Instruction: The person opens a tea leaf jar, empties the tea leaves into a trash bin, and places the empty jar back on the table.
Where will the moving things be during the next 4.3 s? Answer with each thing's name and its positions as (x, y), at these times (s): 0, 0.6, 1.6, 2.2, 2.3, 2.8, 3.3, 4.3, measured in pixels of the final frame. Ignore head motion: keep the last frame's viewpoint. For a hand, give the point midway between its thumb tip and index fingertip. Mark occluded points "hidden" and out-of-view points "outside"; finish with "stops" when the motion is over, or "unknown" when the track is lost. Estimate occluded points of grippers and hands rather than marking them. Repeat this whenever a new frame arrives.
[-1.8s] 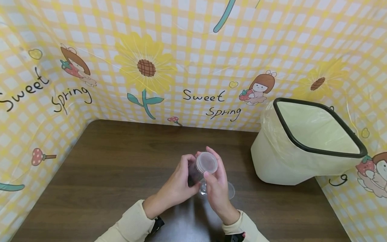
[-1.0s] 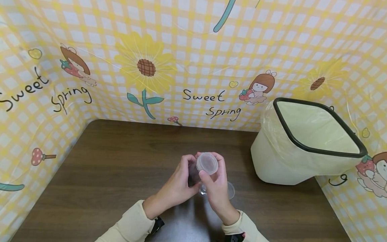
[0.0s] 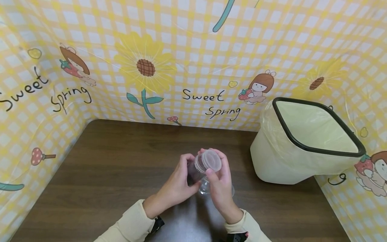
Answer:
clear plastic tea jar: (196, 169) (197, 169) (190, 168) (176, 168) stops
small translucent jar lid: (212, 160) (225, 156) (238, 162) (245, 172) (245, 175) (245, 184) (244, 189) (244, 189)
left hand: (192, 169) (189, 169) (183, 169) (169, 169) (169, 169) stops
right hand: (201, 158) (216, 153) (230, 161) (236, 170) (236, 172) (235, 181) (234, 186) (234, 187)

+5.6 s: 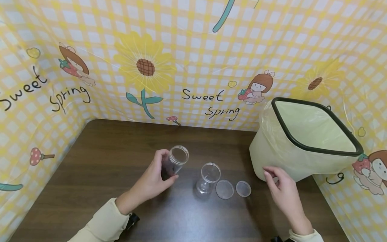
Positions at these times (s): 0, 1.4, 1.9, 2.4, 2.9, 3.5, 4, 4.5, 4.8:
clear plastic tea jar: (175, 161) (175, 151) (176, 145) (179, 141) (187, 133) (200, 122) (211, 116) (229, 114) (240, 111)
left hand: (167, 164) (168, 154) (169, 149) (172, 145) (179, 137) (191, 128) (200, 122) (217, 118) (227, 116)
right hand: (256, 170) (343, 140) (355, 140) (349, 140) (347, 141) stops

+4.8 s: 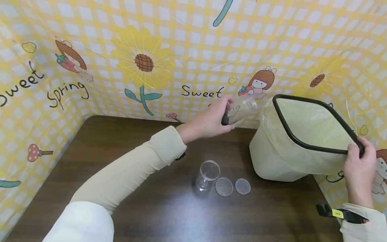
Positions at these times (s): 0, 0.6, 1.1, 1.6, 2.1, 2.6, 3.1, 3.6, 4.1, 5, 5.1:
clear plastic tea jar: (240, 109) (258, 107) (273, 105) (283, 106) (289, 107) (294, 109) (294, 111) (291, 110) stops
left hand: (227, 114) (243, 110) (256, 107) (266, 106) (273, 107) (276, 111) (277, 109) (274, 104) (278, 100) (283, 99) (283, 99)

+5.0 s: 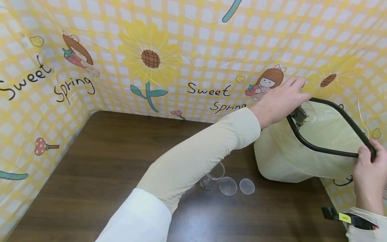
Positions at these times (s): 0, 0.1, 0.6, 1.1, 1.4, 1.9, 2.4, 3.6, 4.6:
clear plastic tea jar: (300, 111) (300, 111) (301, 109) (303, 109) (303, 112) (303, 112) (312, 110) (305, 107) (307, 106)
left hand: (293, 99) (292, 99) (290, 93) (293, 102) (297, 97) (298, 98) (301, 101) (296, 100) (294, 99)

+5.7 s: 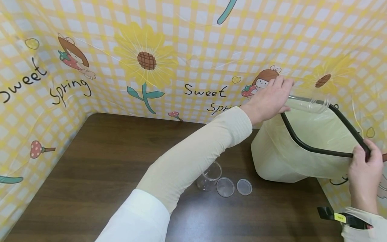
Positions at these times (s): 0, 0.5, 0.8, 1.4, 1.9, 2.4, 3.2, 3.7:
clear plastic tea jar: (306, 101) (307, 101) (304, 100) (299, 105) (298, 104) (295, 104) (291, 106) (282, 109)
left hand: (284, 97) (284, 99) (280, 98) (274, 102) (273, 103) (271, 107) (271, 112) (266, 114)

